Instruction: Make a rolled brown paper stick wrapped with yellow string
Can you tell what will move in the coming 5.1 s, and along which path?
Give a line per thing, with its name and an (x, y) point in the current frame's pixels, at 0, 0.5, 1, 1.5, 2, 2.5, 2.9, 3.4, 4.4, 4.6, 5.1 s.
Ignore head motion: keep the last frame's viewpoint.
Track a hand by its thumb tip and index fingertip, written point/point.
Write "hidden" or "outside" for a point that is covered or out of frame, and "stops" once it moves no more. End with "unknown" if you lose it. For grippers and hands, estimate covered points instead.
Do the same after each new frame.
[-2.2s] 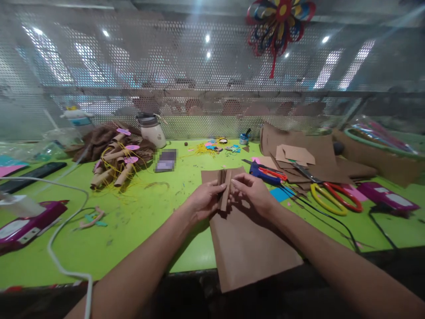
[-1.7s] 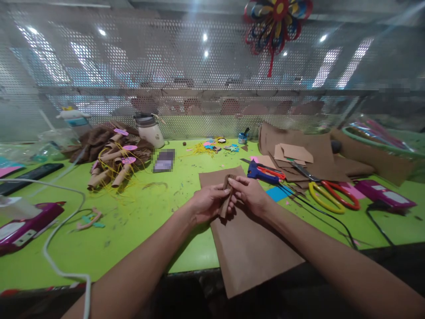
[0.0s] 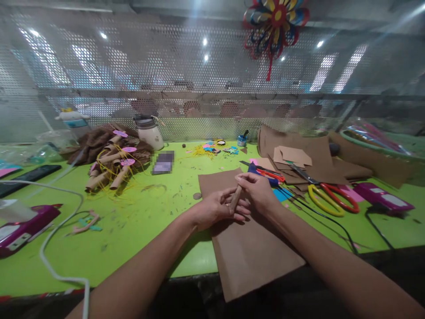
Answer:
pleated brown paper: (236, 198) (234, 203) (229, 197) (230, 200) (231, 200) (230, 198) (229, 197) (227, 196) (223, 193) (223, 193) (209, 175)
red and yellow scissors: (316, 187) (316, 187) (316, 187) (316, 187) (316, 187) (316, 187) (316, 187) (316, 187) (312, 185) (315, 183) (288, 230)
left hand: (242, 213)/(249, 190) (236, 197)/(242, 195) (234, 194)/(236, 187) (234, 196)/(235, 186) (234, 196)/(236, 188) (234, 194)/(236, 188) (233, 193)/(235, 187) (230, 191)/(233, 186) (226, 188)/(228, 185) (225, 187)/(226, 185) (207, 172)/(209, 169)
right hand: (236, 178)/(237, 180) (235, 181)/(232, 178) (232, 184)/(228, 180) (231, 186)/(230, 190) (232, 185)/(231, 190) (233, 184)/(234, 190) (233, 184)/(236, 190) (235, 177)/(235, 184) (319, 197)/(312, 181) (318, 191)/(317, 181) (295, 248)/(278, 219)

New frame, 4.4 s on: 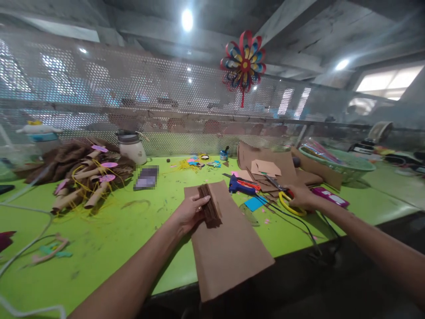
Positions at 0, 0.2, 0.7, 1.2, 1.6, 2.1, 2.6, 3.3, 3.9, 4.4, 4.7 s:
pleated brown paper: (209, 204) (209, 204) (196, 187) (202, 191) (202, 193) (202, 193) (205, 190) (206, 187) stops
red and yellow scissors: (283, 192) (285, 190) (264, 229) (256, 230) (253, 229) (249, 228) (248, 224) (247, 223) (248, 225) stops
left hand: (212, 199)/(213, 196) (211, 198)/(212, 196) (194, 184)/(195, 181) (200, 188)/(203, 185) (202, 189)/(204, 187) (203, 189)/(204, 186) (205, 188)/(207, 184) stops
right hand: (290, 203)/(284, 190) (288, 198)/(287, 189) (272, 247)/(257, 223) (269, 247)/(251, 225) (268, 250)/(246, 228) (265, 251)/(244, 227) (257, 243)/(242, 222) (258, 242)/(244, 217) (258, 245)/(244, 220) (256, 245)/(243, 222) (256, 246)/(243, 223)

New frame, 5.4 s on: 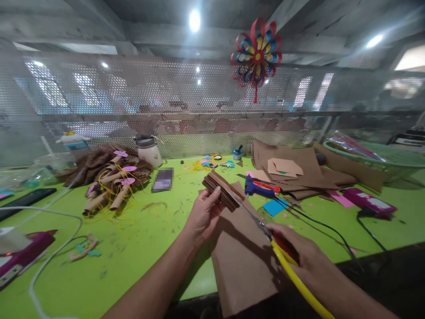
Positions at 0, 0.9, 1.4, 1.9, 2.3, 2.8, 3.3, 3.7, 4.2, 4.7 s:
pleated brown paper: (223, 191) (227, 193) (225, 194) (227, 194) (229, 194) stops
red and yellow scissors: (271, 237) (266, 232) (264, 231) (264, 232) (261, 229) stops
left hand: (222, 190)/(222, 186) (227, 191)/(227, 188) (225, 191)/(226, 188) (227, 192)/(228, 188) (229, 193)/(229, 189) (228, 192)/(229, 187) (228, 193)/(229, 187) stops
right hand: (282, 259)/(264, 232) (276, 253)/(259, 226) (271, 250)/(256, 225) (272, 249)/(257, 226) (269, 249)/(254, 224) (266, 246)/(252, 221) (266, 248)/(251, 224) (268, 249)/(253, 224) (268, 248)/(253, 224) (267, 250)/(251, 221)

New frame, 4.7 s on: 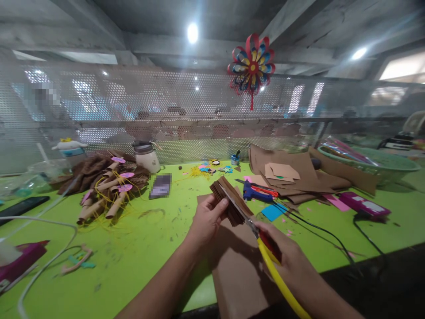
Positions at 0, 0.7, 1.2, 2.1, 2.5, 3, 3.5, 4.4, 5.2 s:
pleated brown paper: (230, 200) (232, 202) (231, 201) (231, 203) (230, 206) (225, 209) (218, 209) (218, 206) (216, 219)
red and yellow scissors: (258, 235) (256, 231) (256, 231) (253, 228) (257, 225) (302, 191) (305, 195) (308, 204) (308, 204)
narrow brown paper offcut: hidden hidden hidden hidden (251, 218) (251, 218) (251, 218) (318, 280) hidden
left hand: (230, 200)/(230, 193) (231, 201)/(232, 193) (231, 200)/(232, 194) (234, 201)/(234, 195) (234, 202)/(235, 196) (227, 204)/(227, 202) (222, 204)/(222, 205) (226, 206)/(223, 206) (232, 223)/(230, 225)
right hand: (267, 257)/(251, 226) (262, 247)/(250, 222) (261, 247)/(249, 223) (256, 243)/(246, 223) (261, 240)/(251, 219) (304, 199)/(301, 187) unknown

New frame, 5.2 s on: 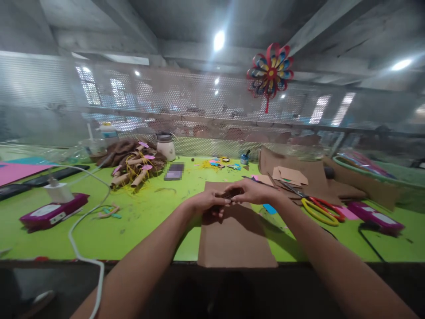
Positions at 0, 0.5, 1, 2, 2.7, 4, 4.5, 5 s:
pleated brown paper: (219, 198) (220, 200) (220, 183) stops
left hand: (232, 204)/(231, 205) (227, 197)/(227, 194) (226, 185)/(225, 183) (222, 191)/(229, 184) (225, 186)/(225, 186) (219, 182)/(225, 181) (223, 182)/(230, 179) (220, 180)/(224, 181)
right hand: (233, 201)/(223, 196) (231, 202)/(224, 205) (227, 191)/(224, 194) (224, 196)/(223, 190) (223, 197)/(221, 195) (236, 185)/(229, 185) (219, 200)/(221, 195) unknown

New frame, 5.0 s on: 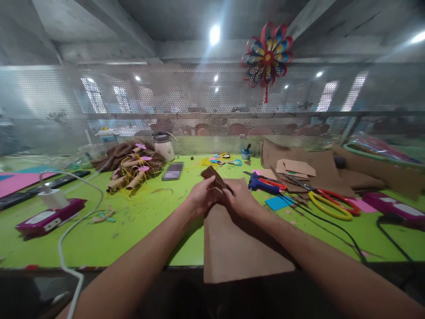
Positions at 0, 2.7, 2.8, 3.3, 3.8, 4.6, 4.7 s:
pleated brown paper: (216, 180) (216, 187) (210, 187) (210, 188) (215, 190) (219, 186) (220, 186)
flat brown paper sheet: (240, 228) (224, 213) (224, 214) (222, 208) stops
left hand: (216, 177)/(220, 178) (220, 193)/(220, 191) (219, 191)/(217, 191) (218, 195)/(216, 195) (219, 196)/(219, 199) (220, 195)/(229, 192) (221, 196)/(230, 193)

